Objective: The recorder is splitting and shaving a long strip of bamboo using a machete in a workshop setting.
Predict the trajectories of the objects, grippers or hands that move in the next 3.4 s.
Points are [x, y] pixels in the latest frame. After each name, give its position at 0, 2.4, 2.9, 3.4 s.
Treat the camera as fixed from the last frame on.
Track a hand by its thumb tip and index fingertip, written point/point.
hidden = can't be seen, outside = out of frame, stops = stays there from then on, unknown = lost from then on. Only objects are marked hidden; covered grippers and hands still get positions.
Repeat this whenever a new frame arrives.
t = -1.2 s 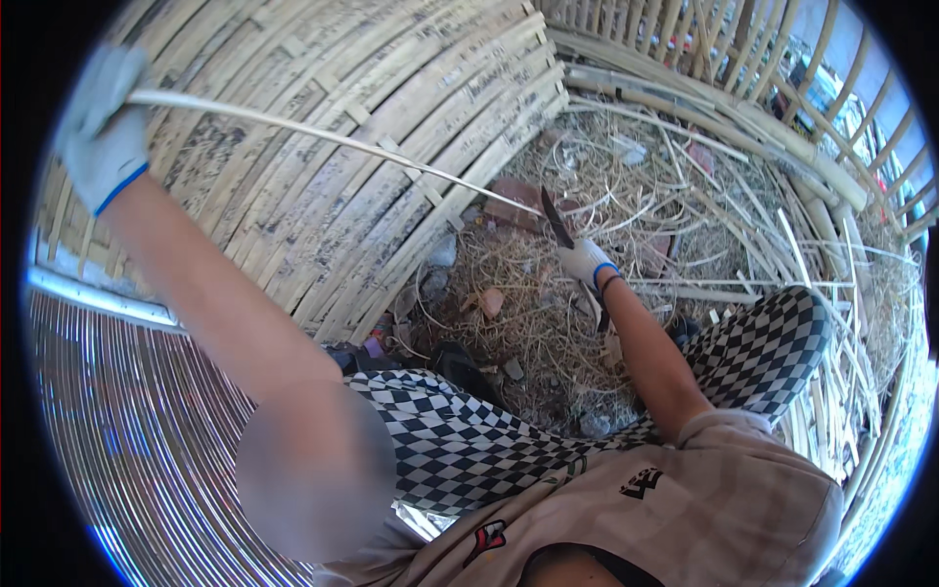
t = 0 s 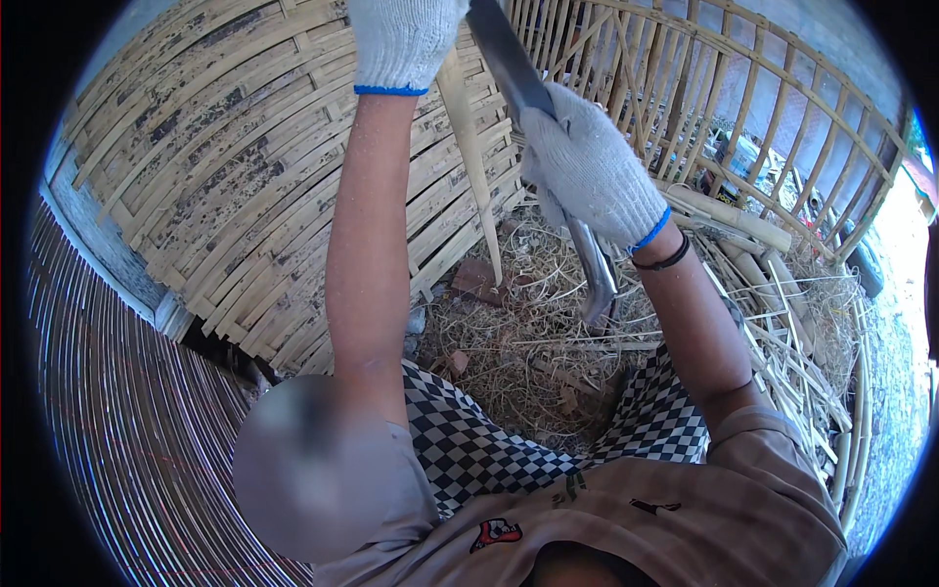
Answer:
long bamboo strip: [453, 95] hidden hidden [408, 117]
machete: [528, 100] [505, 261] [503, 291] [509, 263]
right hand: [524, 130]/[525, 138] [505, 275]/[510, 273] [503, 312]/[511, 311] [512, 276]/[516, 280]

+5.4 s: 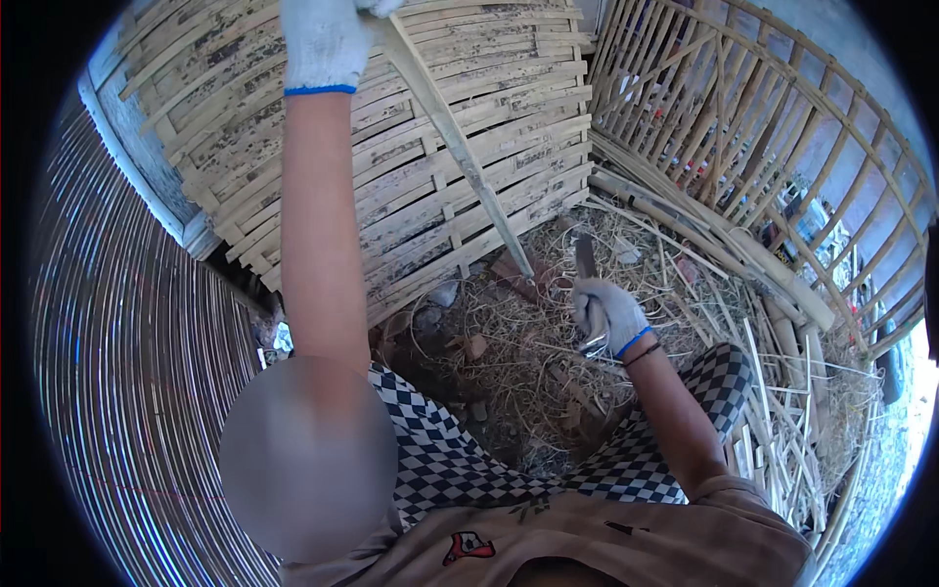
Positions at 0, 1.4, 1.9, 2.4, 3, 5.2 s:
long bamboo strip: [417, 79] [554, 146] [522, 197] [532, 204] [511, 195] [549, 88]
machete: [587, 273] [659, 203] [561, 201] [590, 197] [560, 232] [586, 199]
left hand: outside [415, 32]/[489, 93] [359, 170]/[478, 205] [370, 184]/[497, 209] [365, 175]/[471, 198] outside
right hand: [580, 281]/[579, 286] [635, 240]/[636, 247] [578, 281]/[588, 284] [582, 282]/[592, 283] [575, 304]/[579, 298] [585, 258]/[595, 221]

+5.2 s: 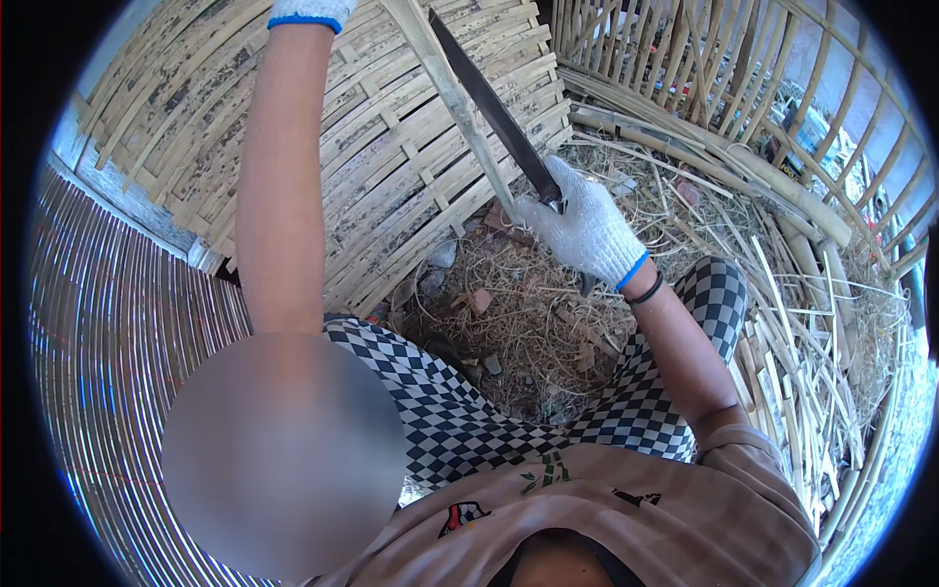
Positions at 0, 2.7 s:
machete: [514, 139] [473, 173]
right hand: [524, 202]/[533, 160] [490, 220]/[491, 203]

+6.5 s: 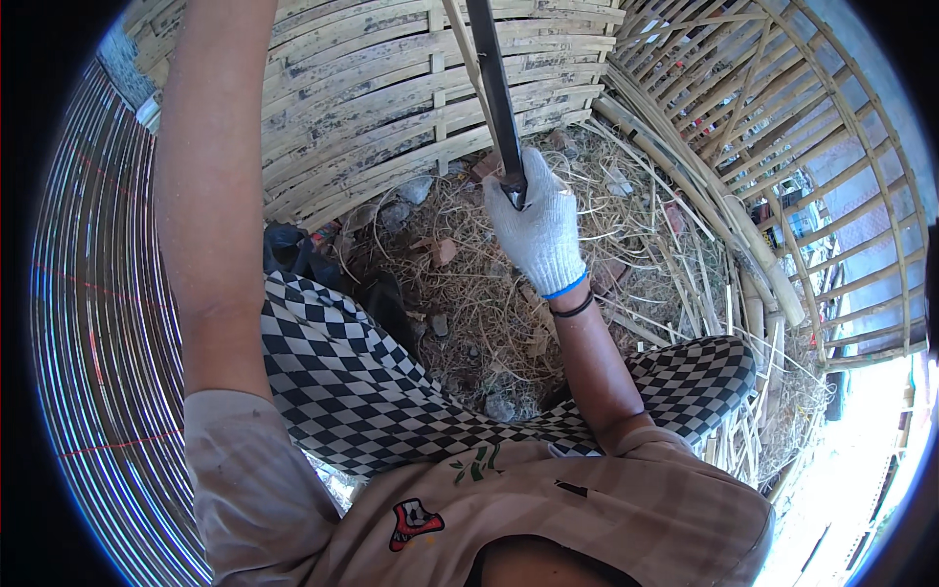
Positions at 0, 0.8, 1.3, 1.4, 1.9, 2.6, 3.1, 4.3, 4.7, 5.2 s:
long bamboo strip: hidden [430, 18] [398, 10] [387, 1] [379, 15] [398, 34] [415, 29] [425, 7] outside outside
machete: [500, 106] [484, 119] [488, 123] [471, 121] [461, 114] [509, 174] [524, 211] [529, 234] [528, 236] [509, 282]
right hand: [494, 180]/[504, 174] [472, 188]/[485, 176] [476, 192]/[488, 176] [463, 186]/[477, 168] [469, 191]/[476, 177] [500, 225]/[505, 211] [506, 239]/[510, 235] [515, 264]/[528, 258] [516, 268]/[527, 270] [537, 189]/[506, 171]

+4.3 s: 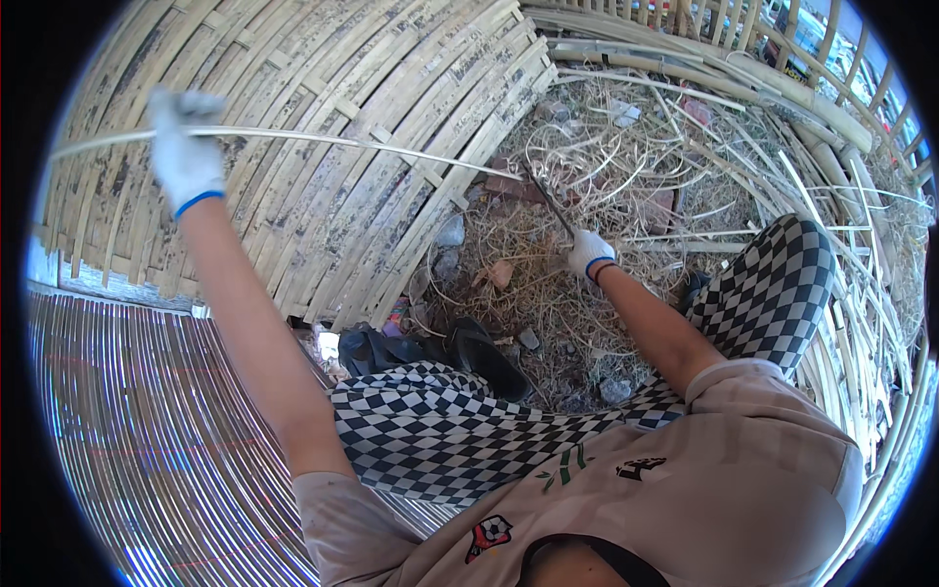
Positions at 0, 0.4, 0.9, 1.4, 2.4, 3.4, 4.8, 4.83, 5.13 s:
long bamboo strip: [301, 136] [270, 110] [200, 123] [184, 133] [156, 180] [164, 129] [252, 56] [250, 58] [235, 66]
machete: [559, 216] [557, 221] [534, 282] stops
left hand: [166, 87]/[182, 103] [179, 72]/[203, 67] unknown
right hand: [564, 249]/[574, 236] [564, 254]/[578, 248] [485, 211]/[468, 201] [580, 103]/[552, 127] [533, 146]/[506, 111] [545, 121]/[507, 104] [570, 106]/[525, 114] [571, 107]/[526, 115] [559, 112]/[519, 120]

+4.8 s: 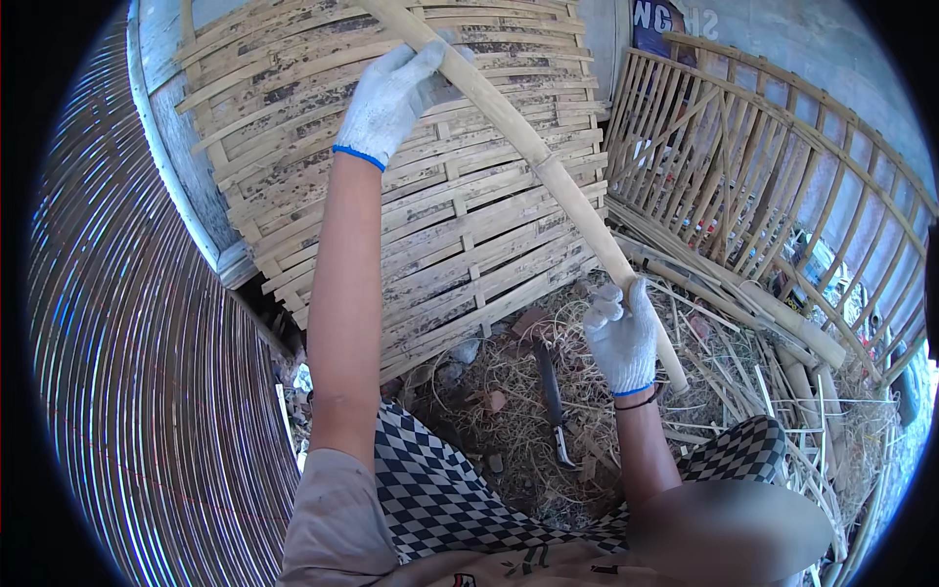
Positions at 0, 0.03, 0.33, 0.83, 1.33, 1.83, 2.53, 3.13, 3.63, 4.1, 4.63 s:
long bamboo strip: [525, 141] [525, 141] [527, 140] [508, 173] [490, 183] [346, 165] [462, 161] [451, 191] [420, 193] [440, 187] [460, 198]
machete: [555, 402] [555, 402] [555, 402] [555, 402] [555, 402] [557, 405] [552, 396] [555, 366] [540, 365] [610, 366] [542, 302]
left hand: [438, 42]/[448, 39] [438, 41]/[448, 36] [428, 29]/[447, 22] [443, 112]/[426, 78] [592, 272]/[605, 247] [582, 15]/[555, 14] [390, 11]/[416, 37] [322, 32]/[352, 48] [288, 17]/[317, 32] [310, 30]/[329, 45] [386, 41]/[401, 81]
right hand: [647, 281]/[623, 275] [648, 282]/[623, 276] [642, 281]/[620, 277] [638, 283]/[621, 278] [653, 276]/[641, 271] [529, 377]/[536, 379] [553, 443]/[562, 439] [546, 372]/[547, 373] [537, 393]/[539, 400] [580, 375]/[581, 378] [530, 353]/[534, 352]

